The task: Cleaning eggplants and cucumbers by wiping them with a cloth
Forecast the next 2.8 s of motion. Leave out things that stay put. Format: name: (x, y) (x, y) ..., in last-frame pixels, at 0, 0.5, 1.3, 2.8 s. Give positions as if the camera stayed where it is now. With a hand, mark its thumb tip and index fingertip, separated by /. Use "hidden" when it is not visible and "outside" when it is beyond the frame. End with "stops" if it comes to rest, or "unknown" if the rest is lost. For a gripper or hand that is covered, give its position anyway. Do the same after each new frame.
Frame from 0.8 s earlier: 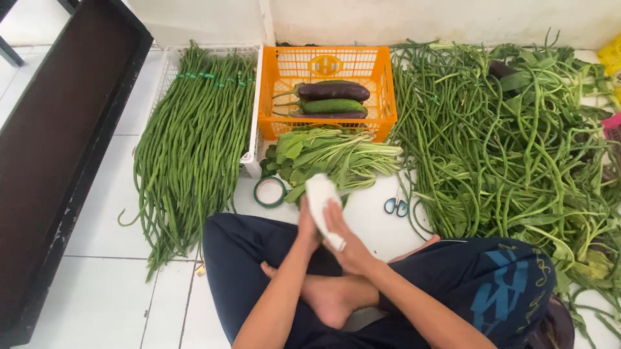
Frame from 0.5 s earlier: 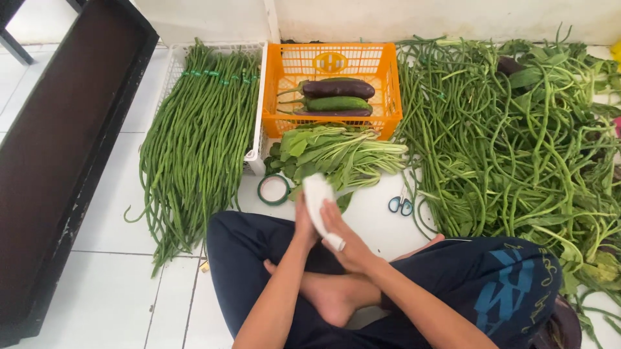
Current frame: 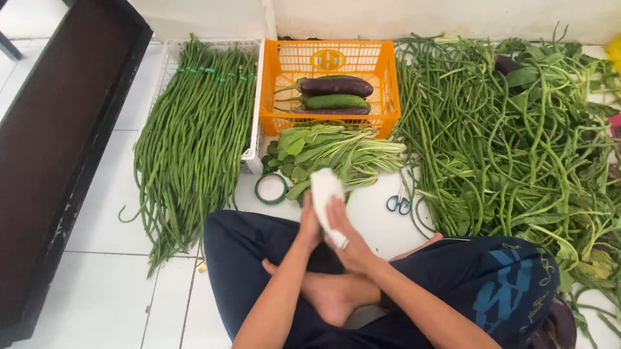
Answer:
green cucumber: hidden (347, 220) (355, 229) (333, 172)
white cloth: (326, 202) (363, 187) (370, 190) (341, 241)
left hand: (324, 198)/(317, 190) (349, 200)/(349, 196) (366, 230)/(364, 213) (343, 185)/(333, 157)
right hand: (325, 235)/(329, 204) (356, 194)/(362, 178) (379, 191)/(388, 190) (336, 209)/(330, 216)

